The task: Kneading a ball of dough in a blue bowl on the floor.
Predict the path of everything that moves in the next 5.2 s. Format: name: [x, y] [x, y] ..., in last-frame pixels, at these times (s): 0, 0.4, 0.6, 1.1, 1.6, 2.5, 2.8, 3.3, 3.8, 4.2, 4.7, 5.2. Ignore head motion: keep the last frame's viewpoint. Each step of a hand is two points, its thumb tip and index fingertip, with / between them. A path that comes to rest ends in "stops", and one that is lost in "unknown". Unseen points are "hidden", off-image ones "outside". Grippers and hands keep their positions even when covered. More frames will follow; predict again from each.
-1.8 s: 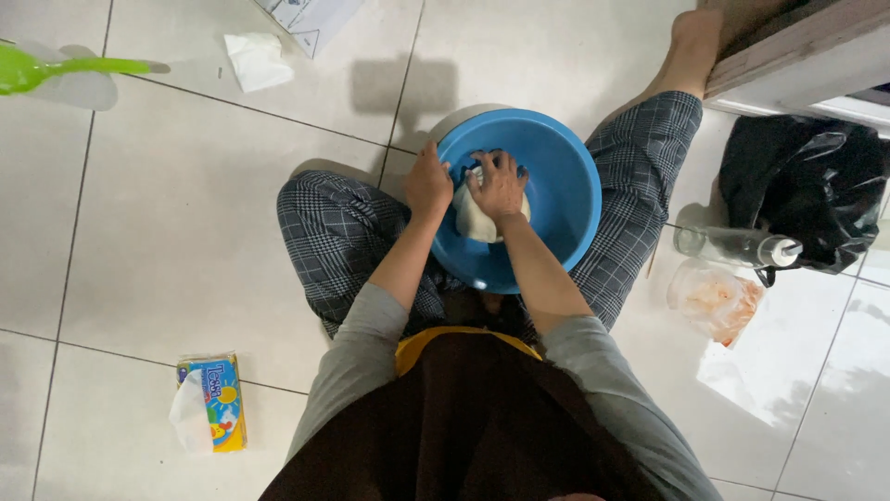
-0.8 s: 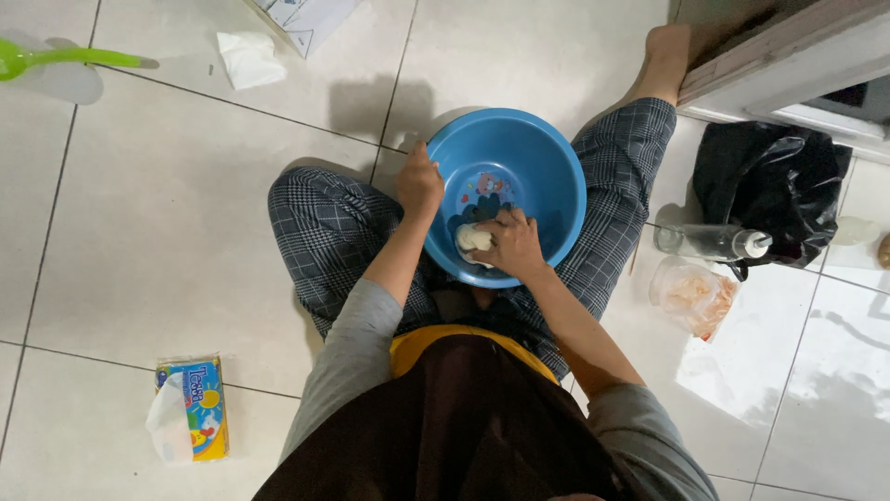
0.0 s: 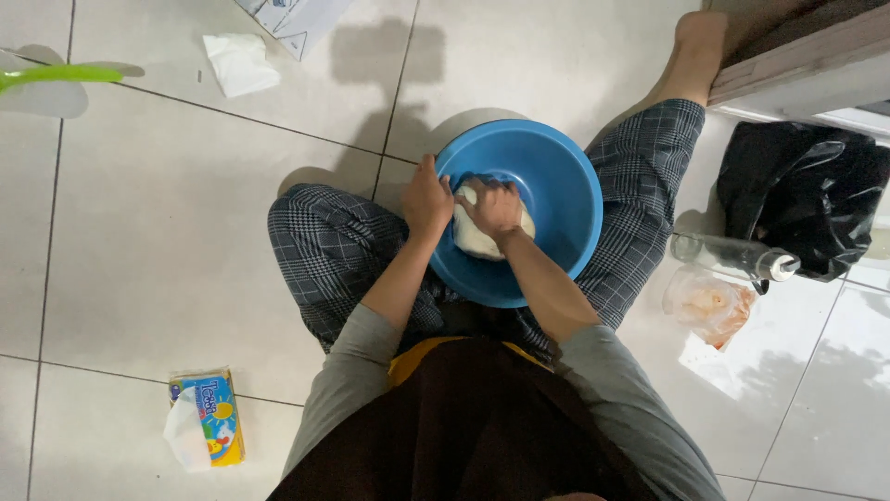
white dough ball: [488, 224] [490, 217] [490, 221] [488, 255] [517, 209] [482, 232] [493, 246] [490, 229] [489, 222] [487, 221] [485, 223] [487, 214]
right hand: [459, 197]/[467, 186] [461, 181]/[470, 172] [462, 192]/[476, 180] [489, 261]/[488, 236] [515, 216]/[530, 199] [472, 214]/[484, 204] [452, 245]/[464, 230] [451, 209]/[453, 200] [448, 185]/[462, 182] [526, 177]/[534, 162] [491, 204]/[509, 191] [504, 189]/[517, 180]

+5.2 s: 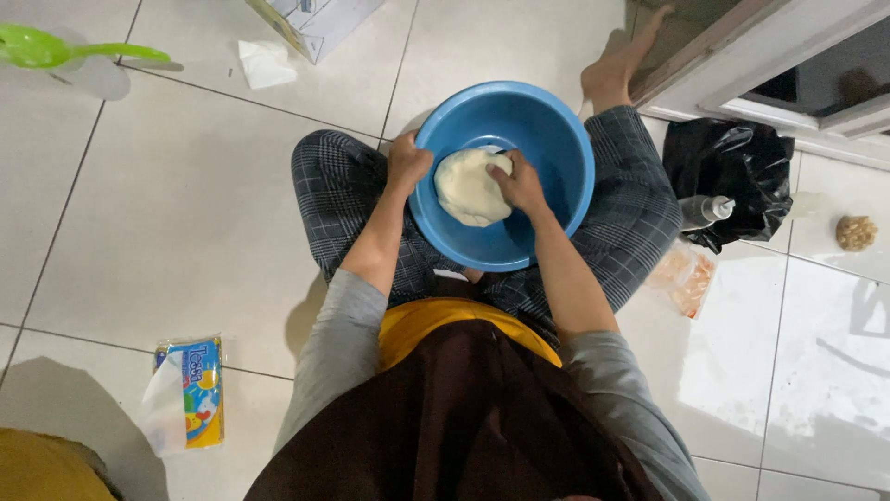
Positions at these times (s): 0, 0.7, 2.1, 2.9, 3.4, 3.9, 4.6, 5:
white dough ball: [474, 186] [480, 187] [464, 161] [453, 203] [453, 194] [460, 179] [465, 192] [463, 217]
blue plastic bowl: [501, 175] [509, 167] [490, 167] [488, 177] [480, 182] [482, 180] [487, 190] [486, 190]
left hand: [420, 155]/[432, 145] [436, 134]/[440, 113] [433, 121]/[422, 108] [439, 117]/[422, 119] [422, 110]/[417, 131] [431, 111]/[417, 127] [439, 119]/[425, 128] [435, 122]/[426, 131]
right hand: [489, 168]/[500, 164] [488, 170]/[492, 153] [458, 135]/[466, 125] [429, 212]/[454, 193] [430, 186]/[448, 174] [445, 150]/[458, 158] [453, 160]/[449, 160] [455, 222]/[477, 222]

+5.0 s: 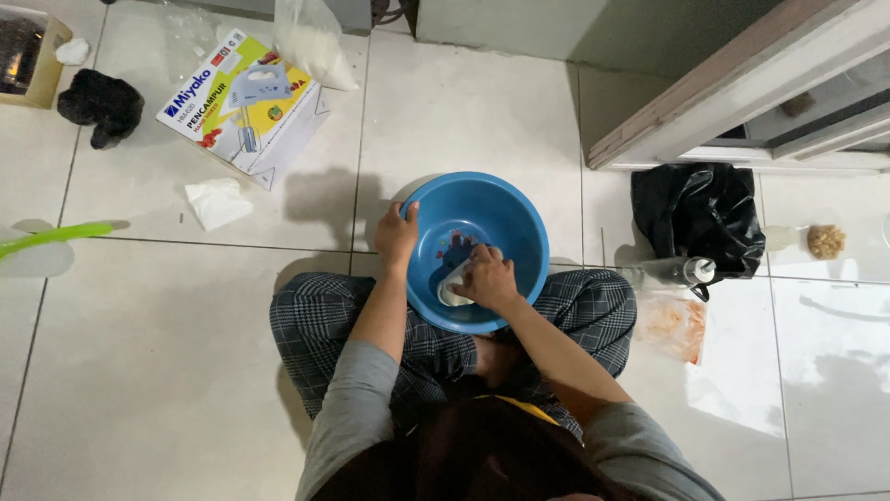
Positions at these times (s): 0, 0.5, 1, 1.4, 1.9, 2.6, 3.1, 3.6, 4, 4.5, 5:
white dough ball: [459, 284] [474, 274] [465, 248] [467, 246] [471, 255] [473, 284] [466, 271] [469, 260] [469, 255] [472, 261] [476, 284]
left hand: [413, 202]/[405, 210] [412, 203]/[405, 211] [418, 198]/[408, 207] [423, 203]/[411, 209] [424, 205]/[413, 203] [422, 209]/[413, 205] [421, 209]/[412, 206] [429, 205]/[415, 206] [429, 207]/[416, 208] stops
right hand: [452, 289]/[472, 284] [474, 264]/[476, 258] [437, 221]/[445, 225] [438, 206]/[442, 214] [445, 220]/[448, 219] [457, 288]/[477, 291] [451, 251]/[464, 259] [453, 220]/[457, 225] [450, 206]/[456, 216] [455, 211]/[459, 218] [447, 279]/[459, 264]

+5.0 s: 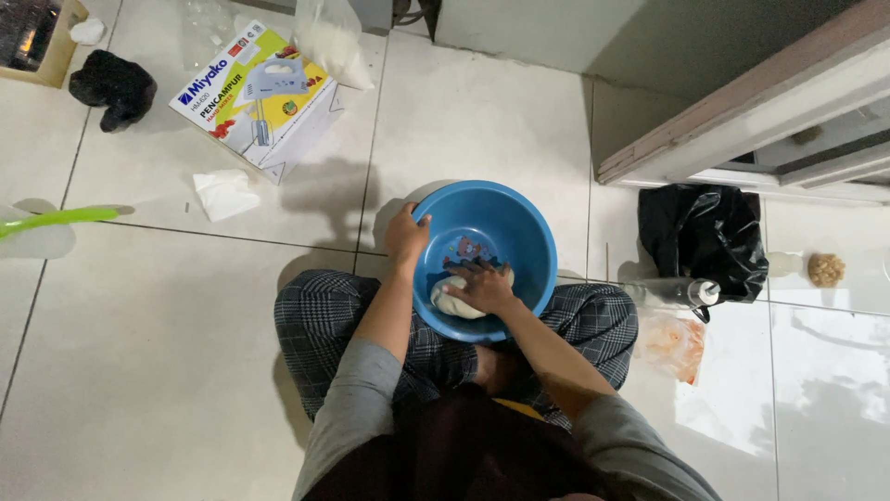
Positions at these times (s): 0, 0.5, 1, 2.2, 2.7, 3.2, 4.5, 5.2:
white dough ball: [467, 294] [465, 301] [463, 269] [468, 291] [463, 287] [462, 274] [466, 282] [456, 303]
right hand: [439, 287]/[451, 272] [465, 304]/[473, 283] [478, 273]/[478, 239] [446, 274]/[466, 249] [433, 268]/[453, 254] [446, 241]/[457, 244] [469, 243]/[471, 241] [437, 294]/[457, 285]

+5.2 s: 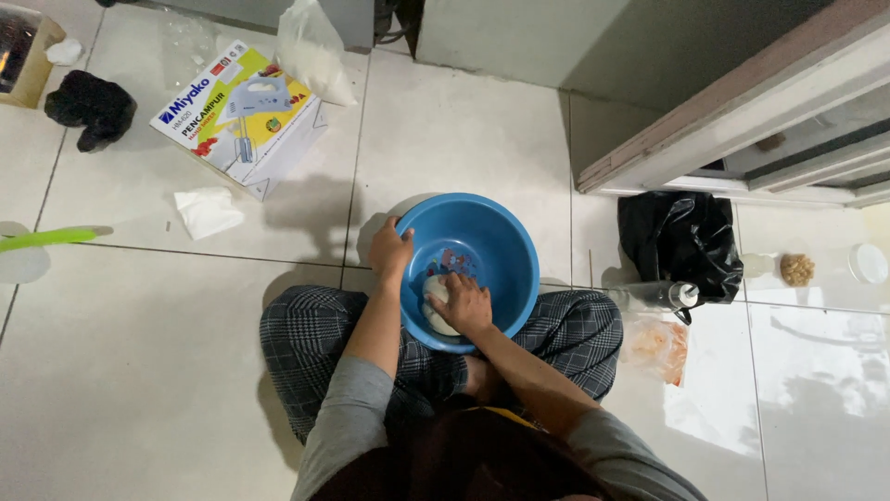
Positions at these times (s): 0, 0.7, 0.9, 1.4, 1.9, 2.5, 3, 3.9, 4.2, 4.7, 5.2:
white dough ball: [446, 303] [448, 281] [450, 276] [452, 275] [455, 282] [465, 301] [470, 299] [471, 282] [471, 281] [470, 270] [471, 268]
right hand: [428, 295]/[447, 286] [433, 248]/[443, 251] [439, 236]/[447, 236] [446, 227]/[454, 234] [434, 239]/[436, 247] [441, 293]/[447, 296] [457, 309]/[466, 284] [438, 272]/[449, 268] [436, 261]/[445, 261] [440, 241]/[443, 238] [444, 232]/[447, 236]

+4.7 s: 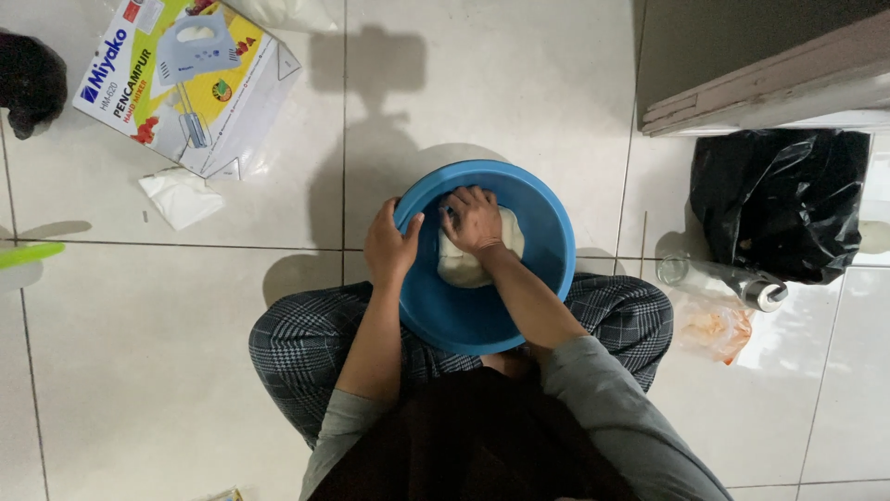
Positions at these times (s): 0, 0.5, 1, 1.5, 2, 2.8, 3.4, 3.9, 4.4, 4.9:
white dough ball: [478, 248] [480, 245] [479, 266] [480, 300] [474, 289] [472, 268] [474, 258] [483, 269] [480, 310] [473, 300]
right hand: [442, 214]/[447, 208] [447, 203]/[451, 205] [455, 244]/[460, 237] [444, 309]/[468, 289] [436, 291]/[446, 275] [437, 226]/[439, 224] [440, 207]/[448, 221] [451, 235]/[459, 228] [457, 316]/[458, 294] [454, 319]/[456, 290]

